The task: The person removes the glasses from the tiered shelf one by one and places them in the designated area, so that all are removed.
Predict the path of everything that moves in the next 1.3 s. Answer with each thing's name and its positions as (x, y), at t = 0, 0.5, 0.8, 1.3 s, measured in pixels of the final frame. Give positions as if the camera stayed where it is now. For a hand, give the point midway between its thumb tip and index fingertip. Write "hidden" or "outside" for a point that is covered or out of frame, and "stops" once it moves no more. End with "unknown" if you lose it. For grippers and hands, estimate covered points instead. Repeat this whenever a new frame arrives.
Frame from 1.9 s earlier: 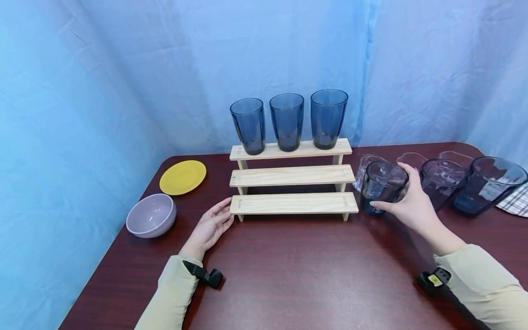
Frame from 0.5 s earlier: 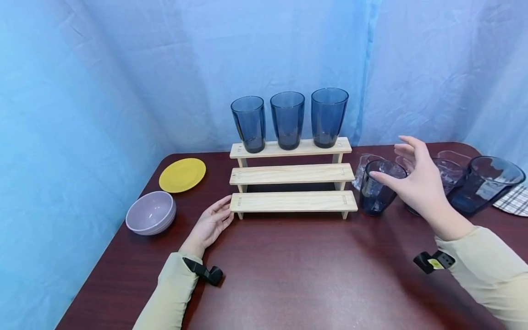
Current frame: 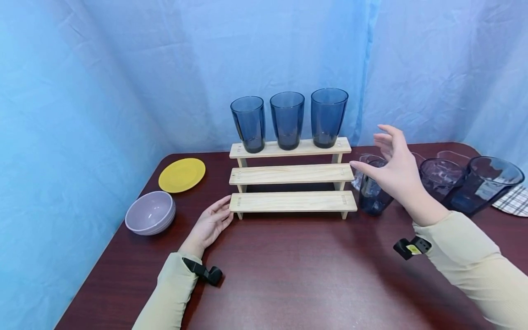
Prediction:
right hand: (369, 144) (353, 128) (346, 115) (339, 108)

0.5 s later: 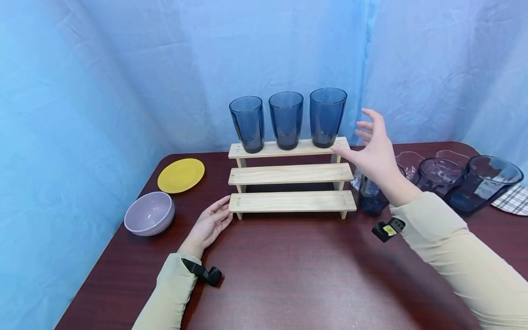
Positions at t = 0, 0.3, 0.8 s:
right hand: (352, 128) (345, 115) (337, 107)

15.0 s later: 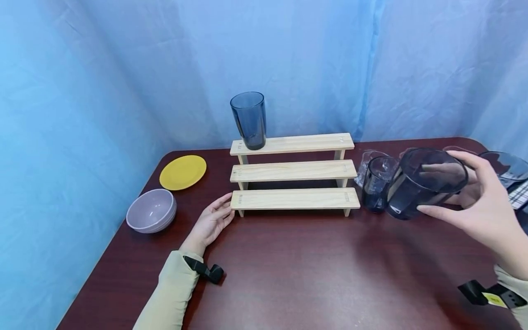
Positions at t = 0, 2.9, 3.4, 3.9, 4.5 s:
blue glass tumbler: (424, 182) hidden (479, 218) stops

